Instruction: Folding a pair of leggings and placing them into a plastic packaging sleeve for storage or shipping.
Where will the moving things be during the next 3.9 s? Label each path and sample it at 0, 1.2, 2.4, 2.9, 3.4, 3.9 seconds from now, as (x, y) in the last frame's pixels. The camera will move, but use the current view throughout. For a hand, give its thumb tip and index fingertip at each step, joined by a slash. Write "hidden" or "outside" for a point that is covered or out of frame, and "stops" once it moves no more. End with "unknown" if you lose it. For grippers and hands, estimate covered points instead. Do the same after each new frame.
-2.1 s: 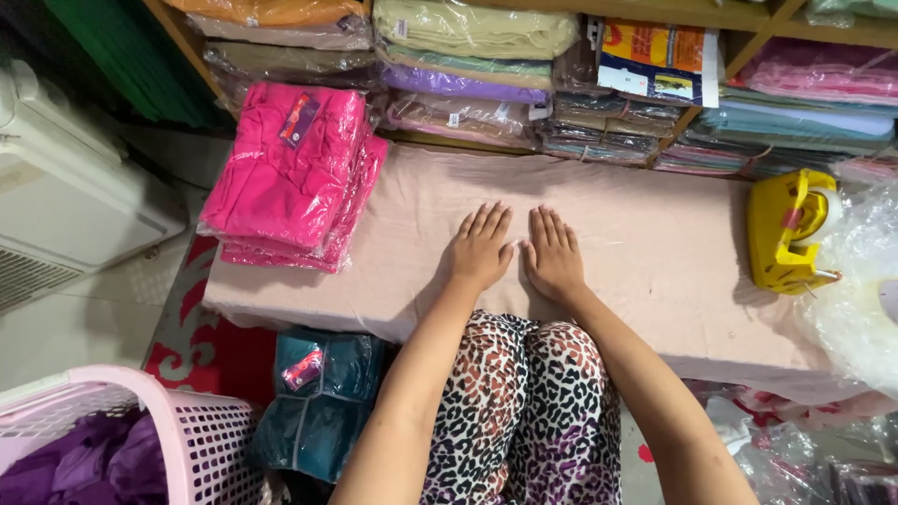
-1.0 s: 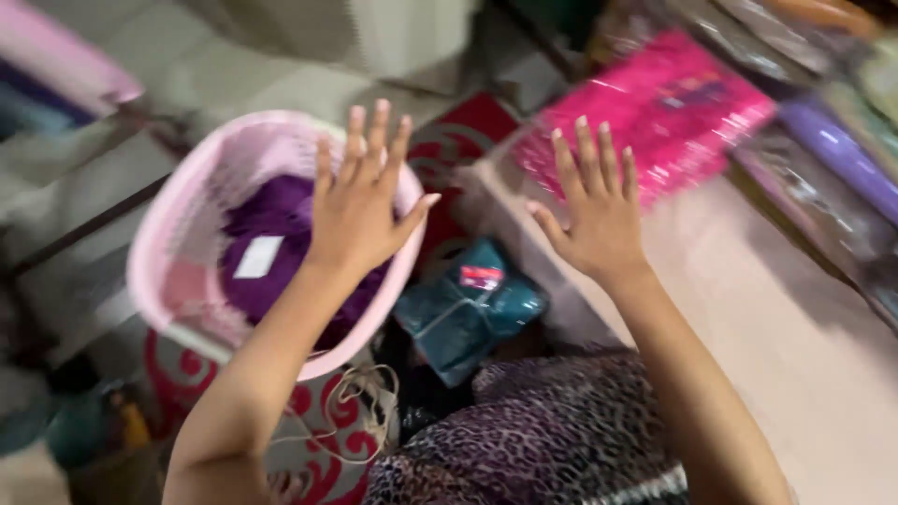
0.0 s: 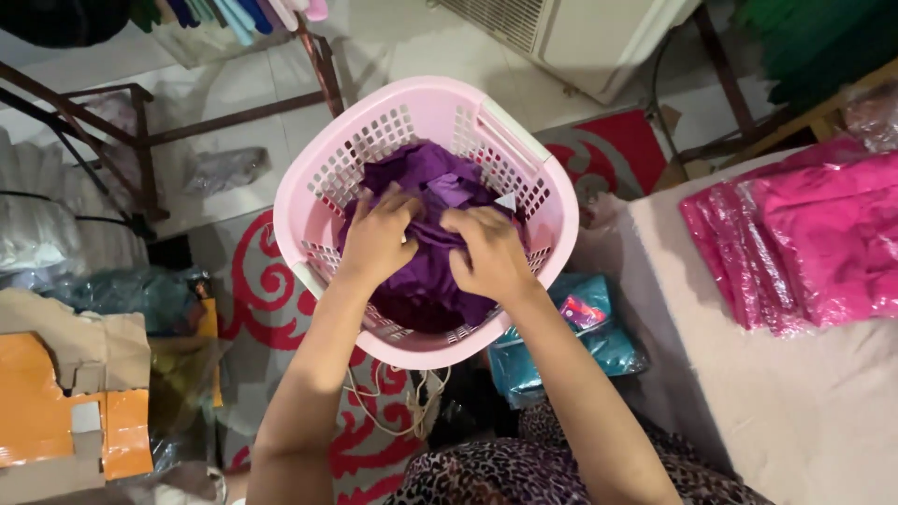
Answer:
purple leggings: (429, 238) outside outside outside outside outside
left hand: (412, 241)/(417, 212) (800, 504)/(855, 476) outside outside outside outside
right hand: (456, 245)/(439, 217) outside outside outside outside outside

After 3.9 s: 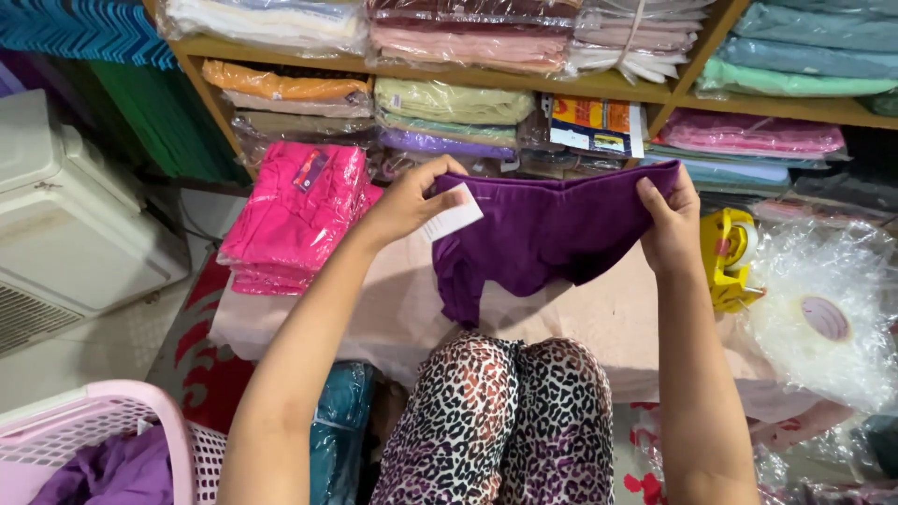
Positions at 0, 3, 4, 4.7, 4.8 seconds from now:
purple leggings: (540, 231) (488, 178) (422, 211) (411, 263) (412, 260)
right hand: (641, 179)/(647, 174) (681, 280)/(654, 243) (766, 319)/(749, 316) (580, 299)/(578, 282) (570, 327)/(571, 300)

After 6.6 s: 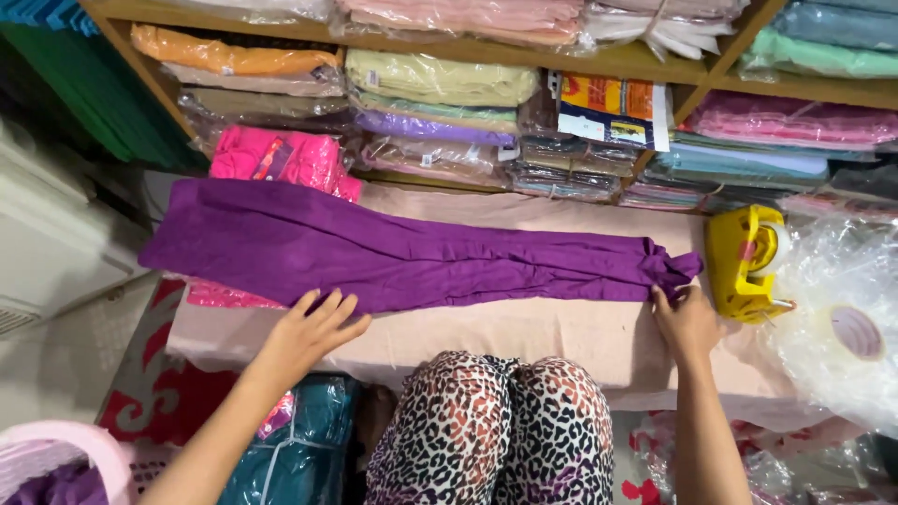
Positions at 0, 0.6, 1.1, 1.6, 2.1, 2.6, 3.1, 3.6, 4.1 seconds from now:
purple leggings: (414, 262) (418, 291) (422, 296) (428, 298) (418, 292) (419, 289) (414, 286) (416, 281) (419, 279)
left hand: (336, 332)/(362, 314) (339, 349)/(349, 323) (374, 271)/(380, 236) (371, 253)/(373, 235) (361, 245)/(365, 227) (376, 228)/(375, 218) (372, 263)/(374, 232) (335, 225)/(359, 203) (357, 353)/(397, 332)
right hand: (658, 289)/(679, 298) (707, 319)/(718, 293) (684, 301)/(686, 291) (794, 307)/(811, 298) (699, 306)/(709, 304) (697, 294)/(702, 281) (667, 315)/(671, 295) (718, 282)/(722, 271) (679, 354)/(684, 315)

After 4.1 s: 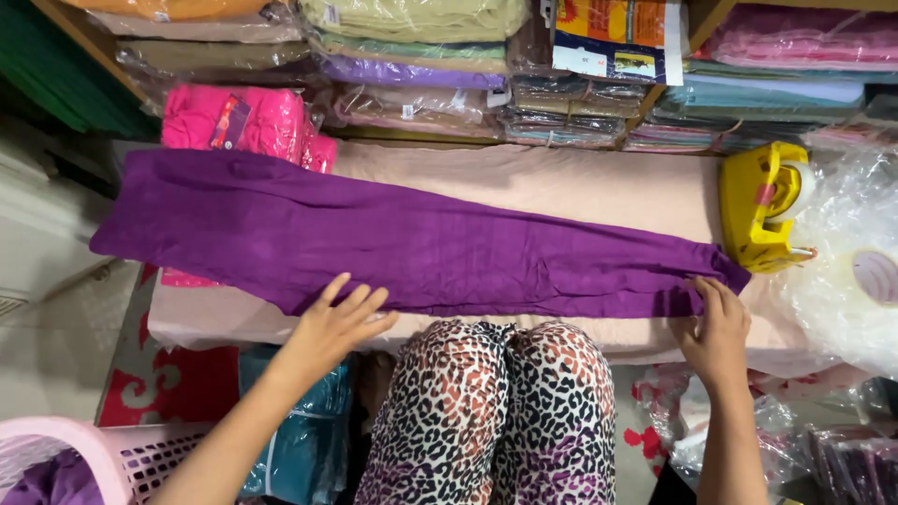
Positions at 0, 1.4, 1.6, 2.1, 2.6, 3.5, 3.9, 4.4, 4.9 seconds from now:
purple leggings: (414, 250) (421, 265) (418, 274) (426, 282) (426, 281) (425, 273) (424, 264) (419, 253) (425, 256)
left hand: (352, 327)/(392, 305) (305, 303)/(305, 296) (265, 318)/(262, 298) (273, 326)/(279, 318) (254, 321)/(251, 313) (264, 184)/(260, 157) (243, 158)/(246, 150) (243, 137)/(221, 113) (304, 303)/(254, 297)
right hand: (688, 321)/(695, 281) (708, 289)/(732, 295) (735, 284)/(743, 281) (755, 293)/(762, 283) (767, 285)/(775, 277) (634, 260)/(638, 239) (645, 251)/(647, 246) (646, 248)/(652, 228) (586, 310)/(585, 271)

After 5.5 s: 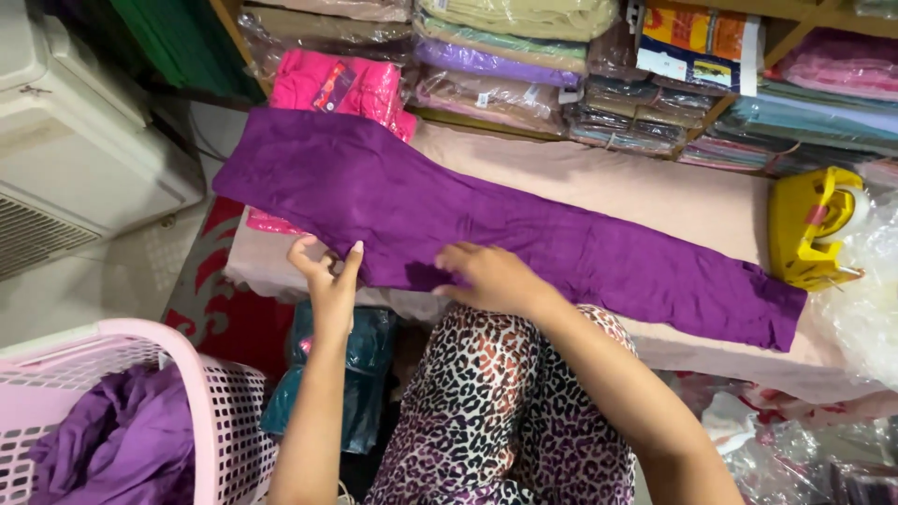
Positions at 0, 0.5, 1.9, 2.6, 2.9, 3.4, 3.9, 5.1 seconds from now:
purple leggings: (484, 231) (477, 228) (472, 239) (470, 240) (478, 233) (476, 229) (438, 228) (495, 229)
left hand: (353, 240)/(309, 235) (352, 252)/(301, 235) (331, 231)/(295, 221) (335, 228)/(299, 210) (338, 222)/(298, 204) (340, 220)/(296, 205) (341, 222)/(292, 211) (407, 234)/(325, 226)
right hand: (440, 295)/(442, 266) (394, 246)/(392, 234) (751, 315)/(784, 334) (785, 306)/(772, 309) (791, 307)/(799, 299) (750, 242)/(764, 236) (570, 230)/(576, 215) (738, 249)/(739, 234)

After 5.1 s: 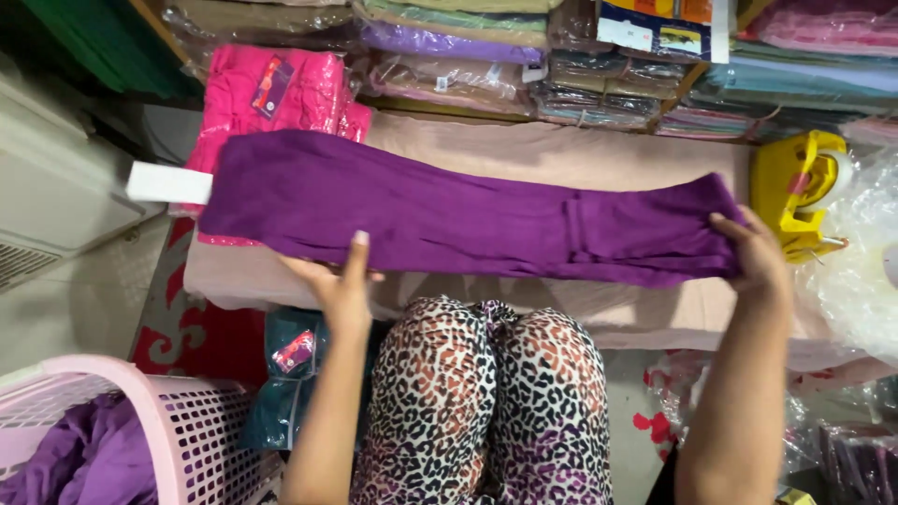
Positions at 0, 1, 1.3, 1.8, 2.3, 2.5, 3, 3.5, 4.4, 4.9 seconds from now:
purple leggings: (463, 222) (524, 248) (525, 249) (519, 251) (514, 242) (519, 245) (517, 237) (516, 237) (513, 233) (494, 233)
left hand: (363, 240)/(275, 239) (372, 265)/(367, 250) (363, 212)/(354, 185) (394, 228)/(381, 203) (464, 277)/(466, 256) (464, 284)/(466, 266) (452, 268)/(463, 255) (467, 284)/(475, 250) (393, 268)/(373, 234) (434, 272)/(447, 247)
right hand: (716, 220)/(716, 204) (688, 239)/(704, 212) (655, 239)/(672, 213) (620, 249)/(645, 209) (641, 234)/(634, 208) (710, 231)/(696, 227) (661, 225)/(644, 203) (613, 247)/(622, 213) (699, 249)/(717, 261) (677, 209)/(694, 196)

